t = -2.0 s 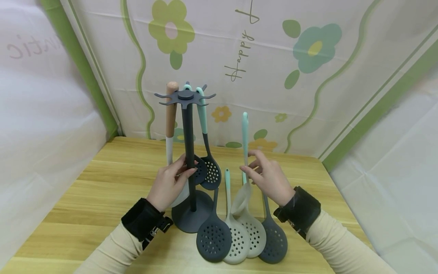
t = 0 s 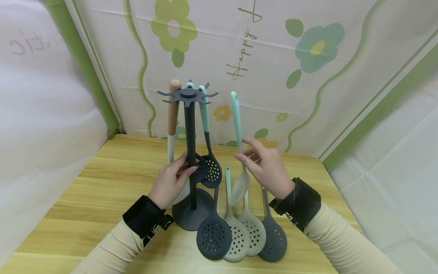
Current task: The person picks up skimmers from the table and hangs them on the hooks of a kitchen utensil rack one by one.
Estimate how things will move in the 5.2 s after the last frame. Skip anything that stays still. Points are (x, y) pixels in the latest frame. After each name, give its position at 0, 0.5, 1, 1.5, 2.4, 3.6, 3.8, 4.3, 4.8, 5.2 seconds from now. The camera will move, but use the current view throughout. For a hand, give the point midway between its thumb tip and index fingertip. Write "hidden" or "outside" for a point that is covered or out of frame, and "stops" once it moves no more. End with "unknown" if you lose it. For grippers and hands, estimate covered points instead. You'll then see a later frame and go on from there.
white skimmer with mint handle: (241, 151) (238, 147) (235, 146) (236, 146) (234, 148) (227, 149) (226, 149) (223, 151) (221, 150) (220, 149)
right hand: (238, 150) (235, 146) (233, 145) (232, 144) (231, 146) (224, 149) (223, 150) (220, 151) (218, 149) (217, 148)

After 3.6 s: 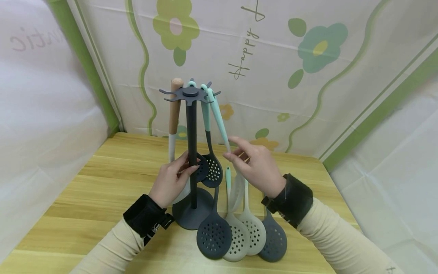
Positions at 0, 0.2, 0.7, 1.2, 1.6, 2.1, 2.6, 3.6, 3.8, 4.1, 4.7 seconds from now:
white skimmer with mint handle: (228, 149) (227, 149) (224, 151) (222, 149) (221, 149) (220, 149) stops
right hand: (225, 149) (224, 149) (221, 150) (219, 149) (218, 147) (216, 148) (215, 150) (217, 150) (218, 150) (218, 150) (224, 152)

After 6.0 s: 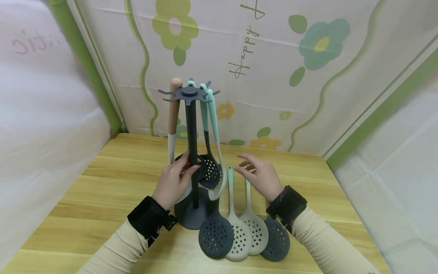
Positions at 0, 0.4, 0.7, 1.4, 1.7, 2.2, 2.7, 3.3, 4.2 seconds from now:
right hand: (236, 163) (239, 165) (241, 166) (246, 169) (249, 170) (253, 172) (257, 174) (261, 178) (265, 185)

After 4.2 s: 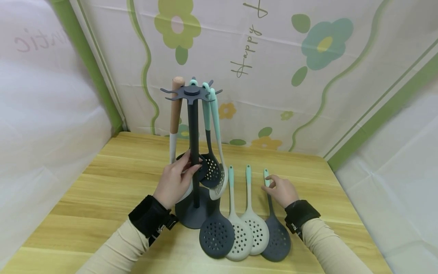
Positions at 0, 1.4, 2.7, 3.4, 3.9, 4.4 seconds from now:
right hand: (266, 185) (270, 196) (268, 202) stops

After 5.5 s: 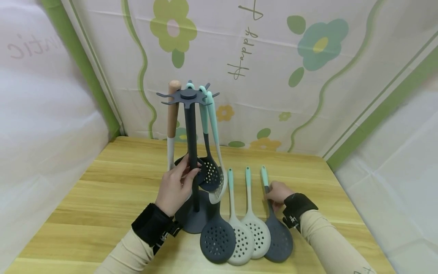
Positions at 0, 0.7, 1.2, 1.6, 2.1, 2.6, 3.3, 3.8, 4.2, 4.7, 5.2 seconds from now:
dark gray skimmer with mint handle: (271, 213) (275, 206) (276, 201) (275, 196) (272, 189) (271, 186) (268, 182) stops
right hand: (268, 200) (272, 191) (273, 185) (272, 181) (269, 176) (267, 174) stops

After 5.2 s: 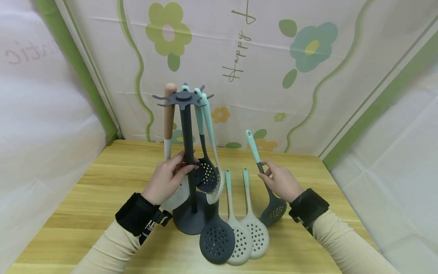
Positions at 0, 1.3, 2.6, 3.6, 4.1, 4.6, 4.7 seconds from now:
dark gray skimmer with mint handle: (265, 179) (263, 177) (260, 174) (257, 170) stops

